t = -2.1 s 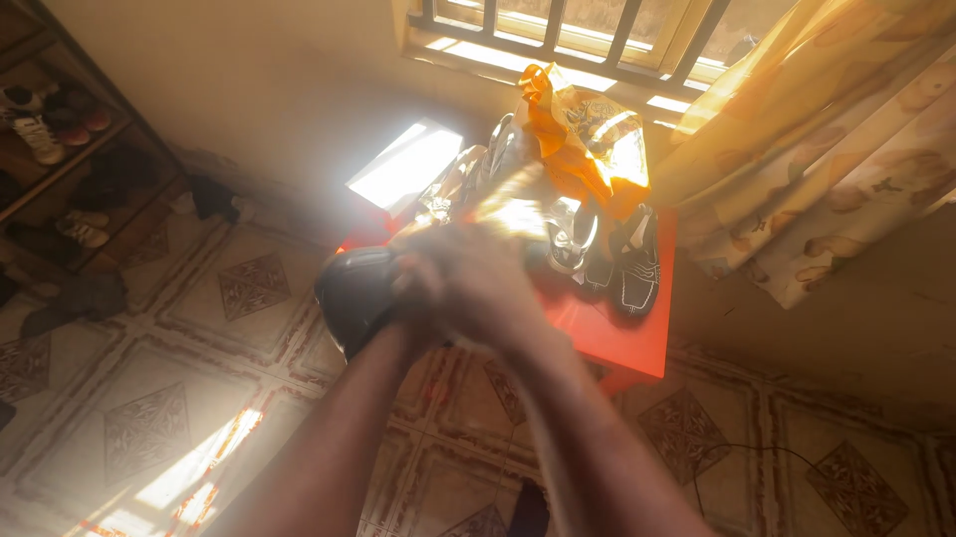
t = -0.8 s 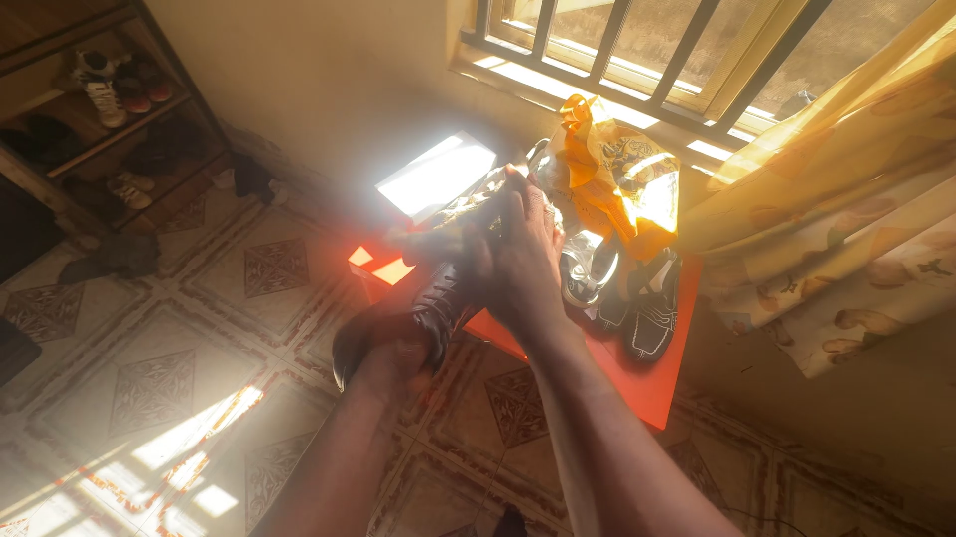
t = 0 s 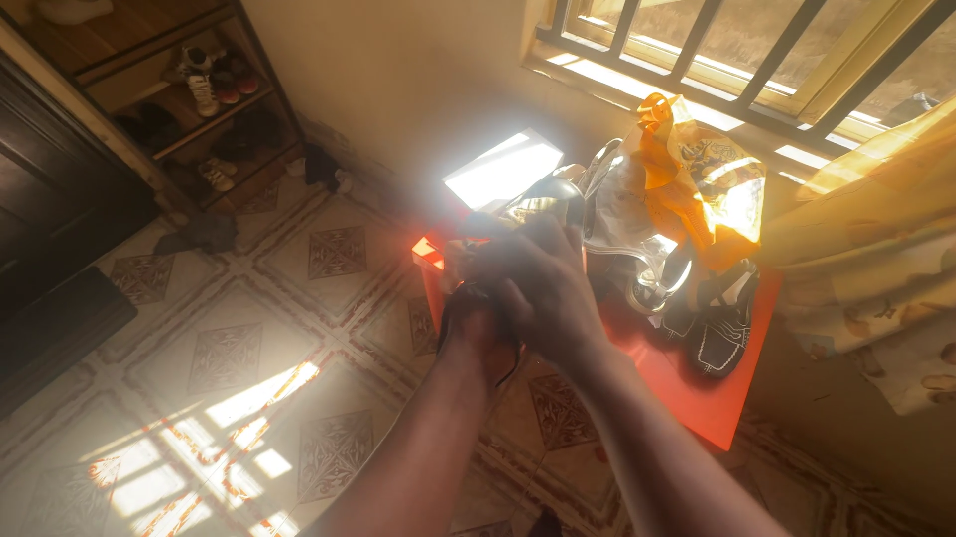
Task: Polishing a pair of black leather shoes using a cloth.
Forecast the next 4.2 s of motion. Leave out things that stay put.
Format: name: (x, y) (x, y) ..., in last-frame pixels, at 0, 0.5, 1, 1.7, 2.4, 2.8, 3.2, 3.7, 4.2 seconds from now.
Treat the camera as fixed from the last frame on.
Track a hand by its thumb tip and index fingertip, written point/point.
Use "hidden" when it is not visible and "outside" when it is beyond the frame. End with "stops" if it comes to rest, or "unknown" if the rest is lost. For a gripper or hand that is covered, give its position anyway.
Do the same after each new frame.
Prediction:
black leather lace-up shoe: (500, 268) (474, 272) (459, 258) (472, 270) (500, 294) (469, 278) (503, 280) (515, 254) (535, 258)
brownish polishing cloth: (485, 239) (509, 186) (444, 253) (461, 260) (506, 205) (448, 268) (523, 184) (540, 153) (518, 131)
left hand: (378, 321)/(399, 330) (389, 324)/(410, 333) (392, 330)/(413, 339) (443, 262)/(466, 273) (473, 273)/(500, 259) (444, 262)/(475, 254) (461, 256)/(494, 242) (493, 256)/(518, 243) (519, 274)/(532, 250)
right hand: (490, 276)/(477, 253) (461, 255)/(471, 221) (453, 295)/(461, 269) (466, 302)/(452, 266) (491, 232)/(491, 215) (440, 290)/(427, 273) (544, 197)/(562, 181) (555, 192)/(576, 159) (539, 156)/(543, 135)

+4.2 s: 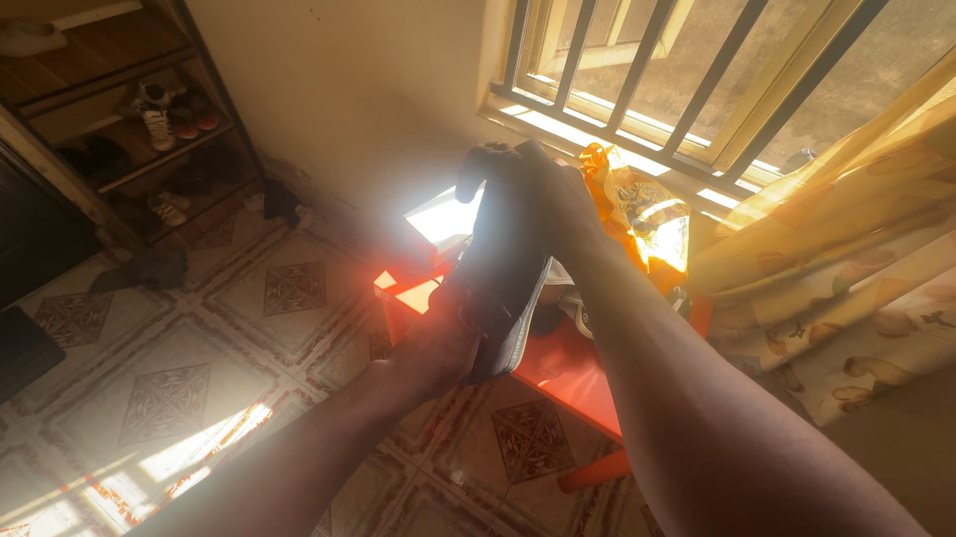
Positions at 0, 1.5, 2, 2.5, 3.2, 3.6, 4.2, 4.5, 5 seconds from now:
black leather lace-up shoe: (500, 276) (432, 242) (478, 269) (475, 247) (475, 260) (502, 267) (509, 244) (500, 234) (486, 234)
brownish polishing cloth: (485, 167) (409, 229) (453, 186) (459, 233) (473, 239) (482, 199) (484, 192) (476, 189) (466, 183)
left hand: (486, 290)/(498, 270) (441, 216)/(459, 196) (458, 222)/(473, 205) (471, 240)/(472, 227) (486, 247)/(481, 227) (497, 250)/(498, 237) (498, 209)/(509, 185) (481, 204)/(490, 183) (478, 193)/(492, 178)
right hand: (504, 189)/(507, 171) (425, 252)/(428, 227) (454, 208)/(463, 177) (467, 247)/(475, 234) (481, 254)/(488, 248) (491, 226)/(499, 211) (492, 188)/(502, 180) (481, 199)/(497, 187) (481, 181)/(485, 162)

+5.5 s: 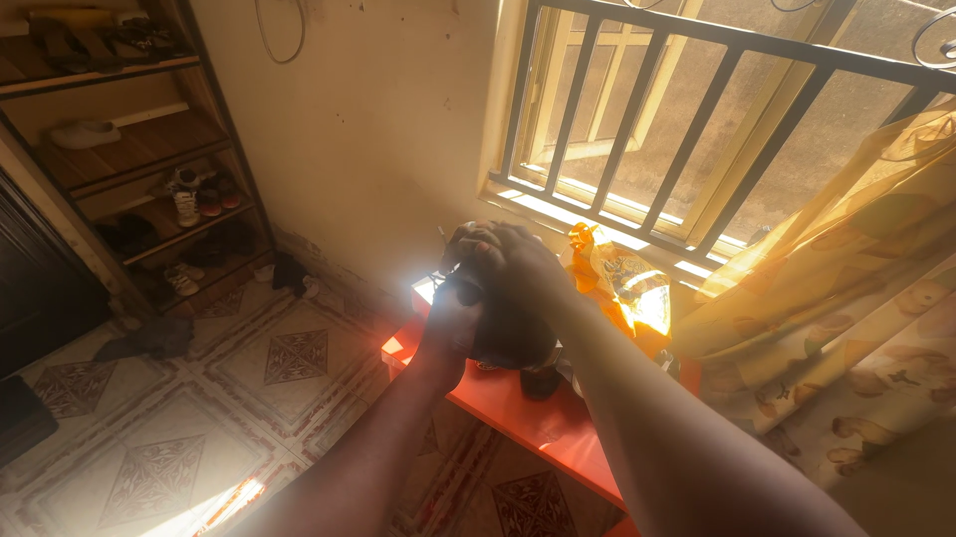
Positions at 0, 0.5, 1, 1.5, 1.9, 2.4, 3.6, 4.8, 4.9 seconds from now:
black leather lace-up shoe: (505, 313) (468, 285) (457, 308) (427, 305) (414, 293) (405, 282) (370, 280) (393, 290) (400, 290)
brownish polishing cloth: (472, 246) (472, 247) (433, 275) (408, 281) (382, 269) (394, 216) (379, 246) (447, 264) (456, 275)
left hand: (494, 289)/(497, 269) (468, 267)/(464, 254) (448, 266)/(464, 252) (414, 278)/(433, 264) (436, 274)/(432, 251) (389, 270)/(414, 237) (369, 262)/(396, 229) (369, 286)/(402, 259) (373, 289)/(398, 266)
right hand: (483, 247)/(480, 231) (494, 253)/(502, 251) (451, 270)/(445, 260) (428, 276)/(423, 257) (397, 284)/(393, 255) (419, 231)/(420, 219) (357, 283)/(408, 256) (443, 267)/(432, 265) (453, 268)/(429, 274)

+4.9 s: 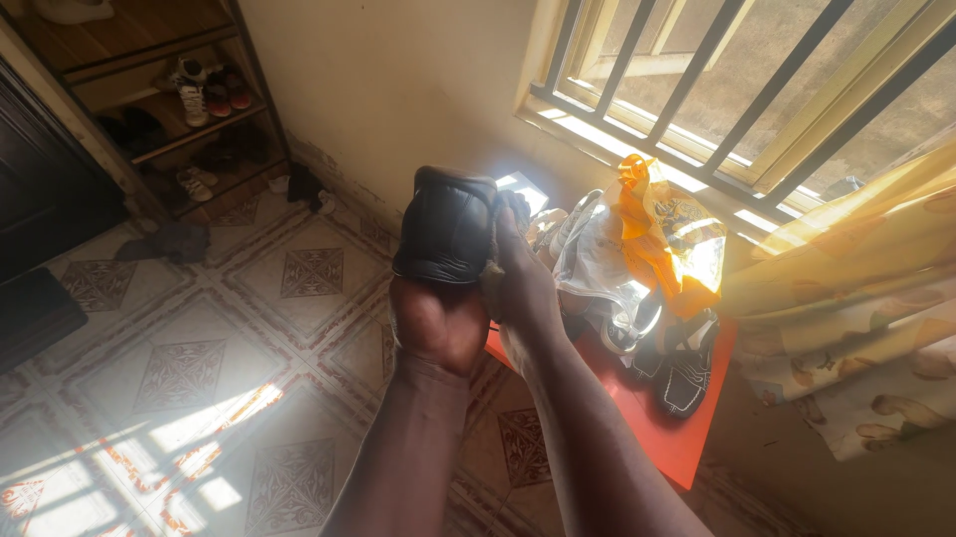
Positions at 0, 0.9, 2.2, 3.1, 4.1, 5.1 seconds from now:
black leather lace-up shoe: (448, 228) (517, 235) (488, 261) (492, 241) (451, 230) (497, 213)
brownish polishing cloth: (509, 216) (544, 331) (529, 315) (526, 298) (498, 255) (527, 286)
left hand: (418, 224)/(448, 200) (497, 214)/(527, 204) (516, 317)/(513, 314) (484, 182)/(474, 182) (423, 204)/(482, 215) (461, 196)/(491, 212)
right hand: (510, 209)/(477, 212) (534, 256)/(520, 260) (505, 265)/(523, 271) (526, 230)/(512, 244) (508, 219)/(497, 239) (483, 242)/(521, 284)

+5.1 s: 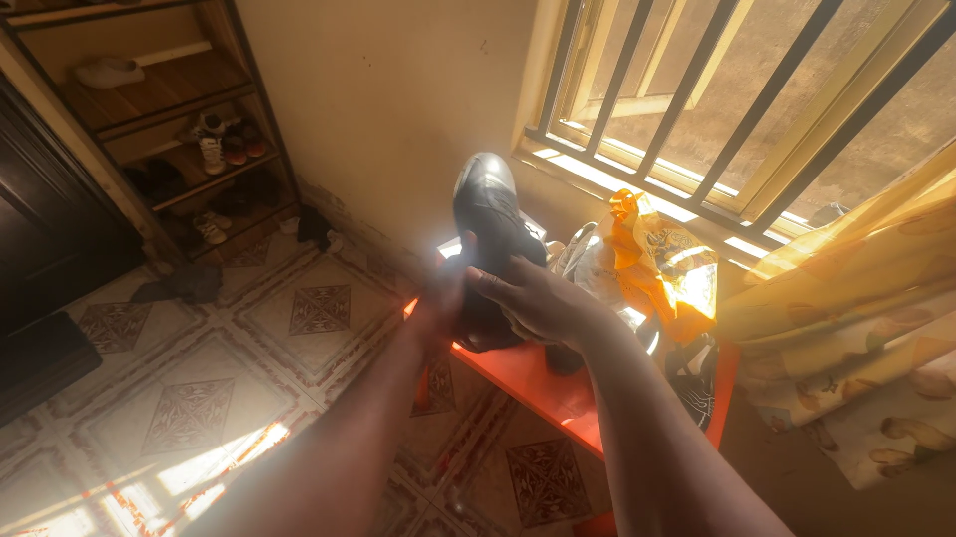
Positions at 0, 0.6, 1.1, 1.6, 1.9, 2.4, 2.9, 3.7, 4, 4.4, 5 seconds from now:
black leather lace-up shoe: (490, 246) (495, 250) (475, 251) (485, 243) (481, 256) (480, 267) (456, 274) (487, 289) (517, 279) (538, 253) (472, 238)
brownish polishing cloth: (520, 313) (517, 310) hidden hidden hidden (518, 305) (545, 313) (533, 340) (535, 343) (524, 336) (511, 321)
left hand: (455, 232)/(486, 246) (450, 234)/(492, 241) (451, 242)/(473, 263) (461, 237)/(479, 252) (455, 244)/(475, 257) (458, 254)/(467, 283) (427, 250)/(456, 275) (464, 251)/(461, 270) (535, 251)/(515, 266) (511, 230)/(540, 248) (440, 220)/(461, 218)
right hand: (476, 273)/(514, 312) (479, 252)/(503, 295) (453, 296)/(472, 295) (477, 269)/(500, 285) (467, 308)/(474, 282) (467, 305)/(474, 305) (535, 301)/(531, 291) (524, 279)/(531, 281) (542, 279)/(553, 282) (537, 276)/(544, 274) (524, 276)/(529, 256)

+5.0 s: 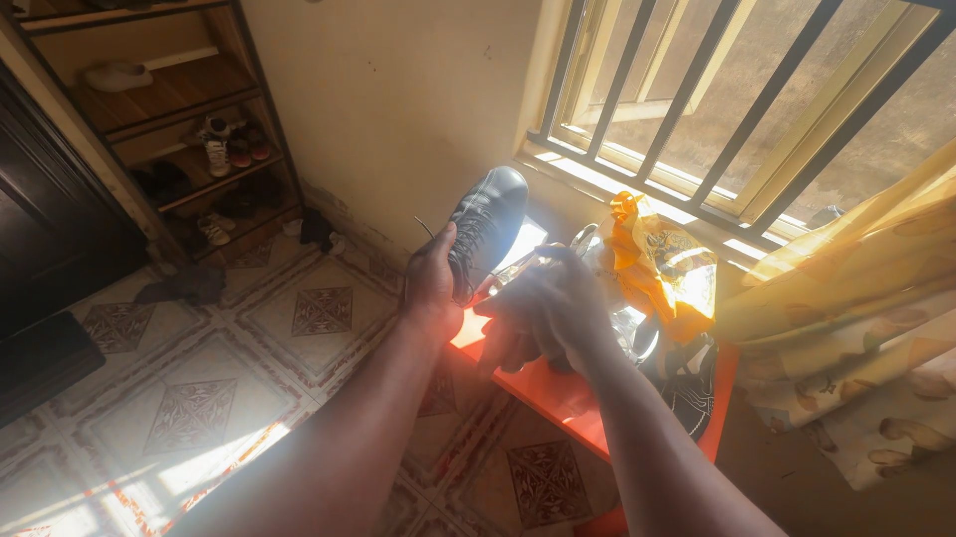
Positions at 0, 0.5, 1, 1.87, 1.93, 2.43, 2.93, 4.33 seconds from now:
black leather lace-up shoe: (478, 239) (541, 258) (534, 280) (522, 273) (520, 267) (520, 269) (532, 267) (507, 264)
brownish polishing cloth: (515, 321) (494, 243) (564, 257) (549, 235) (525, 219) (557, 239) (476, 235) (503, 249)
left hand: (447, 220)/(467, 218) (507, 283)/(490, 248) (530, 262)/(520, 253) (528, 249)/(527, 269) (526, 246)/(528, 267) (521, 271)/(532, 272) (524, 273)/(500, 246) (462, 234)/(515, 233)
right hand: (529, 276)/(534, 256) (479, 243)/(466, 240) (550, 235)/(564, 240) (535, 227)/(538, 223) (515, 217)/(513, 208) (542, 226)/(535, 220) (491, 236)/(487, 223) (513, 274)/(493, 240)

